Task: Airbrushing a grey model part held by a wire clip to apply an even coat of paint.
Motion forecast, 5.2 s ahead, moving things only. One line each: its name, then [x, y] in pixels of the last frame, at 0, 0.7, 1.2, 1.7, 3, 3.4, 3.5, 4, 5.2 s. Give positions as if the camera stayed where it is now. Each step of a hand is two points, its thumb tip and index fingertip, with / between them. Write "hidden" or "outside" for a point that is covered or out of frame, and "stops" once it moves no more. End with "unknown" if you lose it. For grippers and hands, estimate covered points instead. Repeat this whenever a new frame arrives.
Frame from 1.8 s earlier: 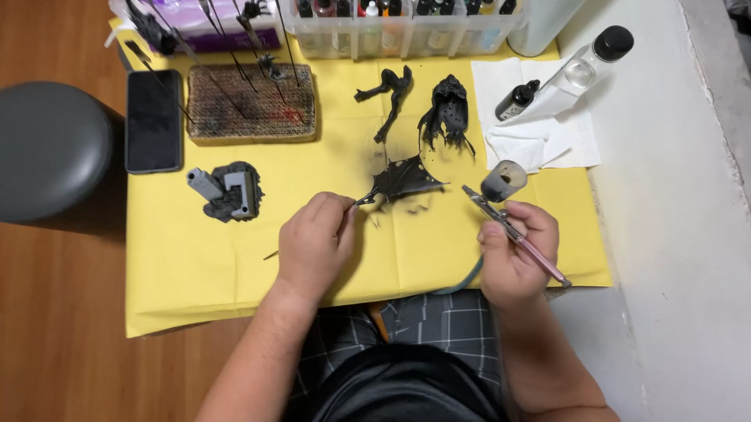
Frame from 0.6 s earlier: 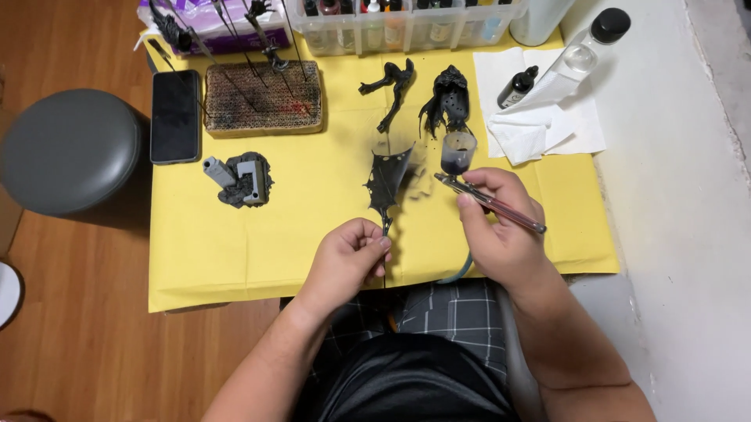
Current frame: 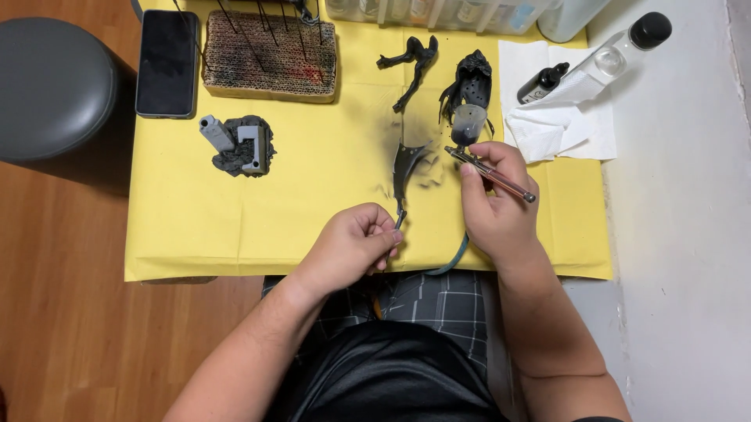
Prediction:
airbrush with pink handle and paint cup: [483, 170] [471, 174] [463, 184] [462, 194] [468, 189] [476, 181] [478, 180] [480, 181] [467, 213]
right hand: [475, 162]/[474, 150] [464, 166]/[468, 159] [457, 177]/[461, 170] [452, 187]/[456, 178] [458, 181]/[464, 173] [467, 174]/[473, 166] [470, 171]/[477, 164] [472, 174]/[474, 161] [454, 210]/[460, 199]

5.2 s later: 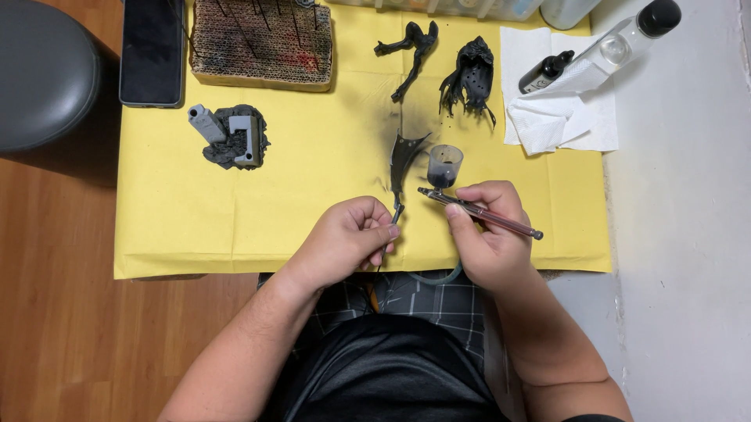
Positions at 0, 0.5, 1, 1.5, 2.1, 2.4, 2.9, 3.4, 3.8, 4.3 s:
model bat wing on a wire clip: [404, 156] [404, 157] [413, 160] [408, 160] [422, 167] [414, 172] [411, 177] [411, 177] [408, 175] [402, 177]
airbrush with pink handle and paint cup: [469, 207] [469, 219] [488, 223] [469, 236] [501, 211] [464, 202] [459, 199] [464, 203] [465, 218] [456, 217]
right hand: [456, 204]/[463, 193] [455, 212]/[462, 202] [477, 216]/[482, 200] [455, 225]/[460, 217] [485, 199]/[491, 183] [452, 193]/[455, 182] [446, 188]/[452, 178] [452, 196]/[455, 179] [450, 209]/[454, 198] [438, 209]/[445, 199]

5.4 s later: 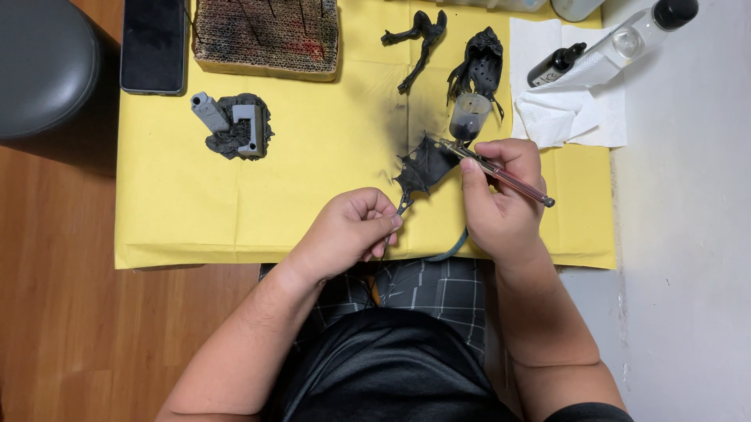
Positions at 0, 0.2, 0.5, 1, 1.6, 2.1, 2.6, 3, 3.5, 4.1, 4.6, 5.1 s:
model bat wing on a wire clip: [428, 164] [428, 163] [422, 158] [419, 157] [419, 157] [419, 158] [420, 157] [420, 160] [417, 160] [419, 163] [415, 143] [425, 110]
airbrush with pink handle and paint cup: [483, 165] [497, 166] [534, 180] [510, 170] [493, 172] [494, 172] [495, 177] [488, 169] [481, 186] [483, 181] [531, 196] [565, 211]
left hand: [394, 222]/[397, 224] [394, 222]/[396, 224] [394, 222]/[395, 224] [394, 222]/[394, 224] [394, 220]/[394, 222] [394, 220]/[394, 222] [393, 220]/[394, 222] [393, 220]/[394, 222] [393, 220]/[394, 222] [394, 222]/[395, 224] [395, 223]/[393, 222] [381, 180]/[376, 183]
right hand: [478, 157]/[486, 148] [487, 157]/[497, 144] [519, 171]/[526, 156] [503, 161]/[508, 153] [484, 162]/[492, 154] [483, 161]/[493, 153] [486, 165]/[495, 158] [474, 159]/[479, 144] [467, 174]/[474, 165] [471, 172]/[480, 163] [516, 187]/[530, 172] [550, 201]/[566, 187]

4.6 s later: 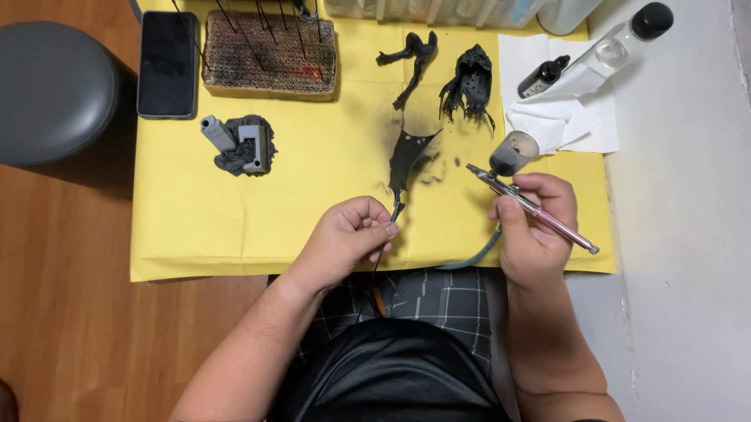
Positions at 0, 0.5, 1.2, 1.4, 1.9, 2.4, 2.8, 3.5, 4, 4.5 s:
model bat wing on a wire clip: [408, 156] [416, 124] [427, 134] [427, 134] [426, 133] [430, 132] [438, 132] [451, 137] [443, 133] [438, 134]
airbrush with pink handle and paint cup: [521, 202] [554, 215] [478, 225] [482, 226] [476, 225] [462, 225] [465, 223] [458, 224] [467, 220] [476, 223]
left hand: [392, 232]/[391, 231] [377, 191]/[372, 194] [396, 192]/[385, 197] [393, 191]/[385, 196] [390, 193]/[384, 198] [384, 196]/[384, 199] [374, 198]/[379, 199] stops
right hand: [507, 193]/[518, 179] [539, 206]/[553, 192] [469, 214]/[477, 203] [468, 215]/[479, 207] [463, 214]/[474, 209] [451, 216]/[461, 211] [453, 214]/[459, 203] [448, 210]/[458, 205] [455, 209]/[465, 204] [464, 211]/[474, 207]

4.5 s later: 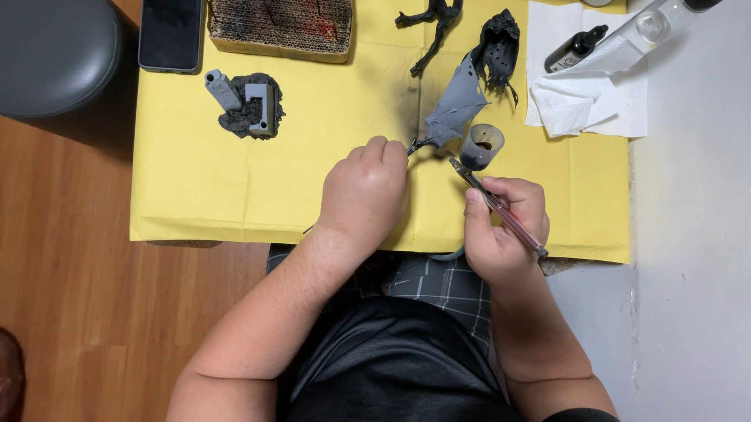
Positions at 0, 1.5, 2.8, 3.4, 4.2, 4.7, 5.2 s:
model bat wing on a wire clip: [456, 103] [434, 132] stops
airbrush with pink handle and paint cup: [490, 200] [468, 213] [485, 207] [472, 214] [498, 208] [499, 208] [515, 198]
left hand: [386, 172]/[389, 171] [364, 171]/[369, 174] stops
right hand: [479, 187]/[490, 183] [457, 204]/[463, 196] [474, 197]/[485, 193] [459, 202]/[469, 194] [487, 197]/[497, 191] [487, 197]/[498, 193] [499, 187]/[512, 184]

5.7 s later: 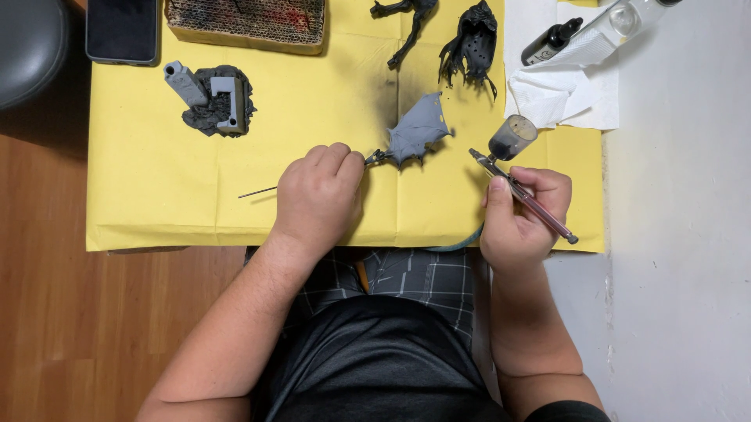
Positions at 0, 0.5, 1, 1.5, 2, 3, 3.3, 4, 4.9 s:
model bat wing on a wire clip: [418, 129] [419, 128] [420, 128] [406, 134] [407, 140] [411, 145] [413, 147] [414, 151] [417, 156]
airbrush with pink handle and paint cup: [514, 189] [501, 192] [486, 205] [521, 194] [504, 191] [511, 171] [516, 163] [518, 155] [533, 167]
left hand: [343, 169]/[350, 172] [344, 169]/[351, 171] [343, 168]/[350, 170] [326, 153]/[333, 165] [328, 152]/[333, 166] stops
right hand: [503, 177]/[515, 173] [485, 181]/[499, 179] [474, 195]/[488, 189] [504, 187]/[511, 173] [492, 184]/[499, 173] [495, 162]/[507, 156] [499, 151]/[512, 145] [503, 145]/[515, 137] [516, 158]/[533, 145]

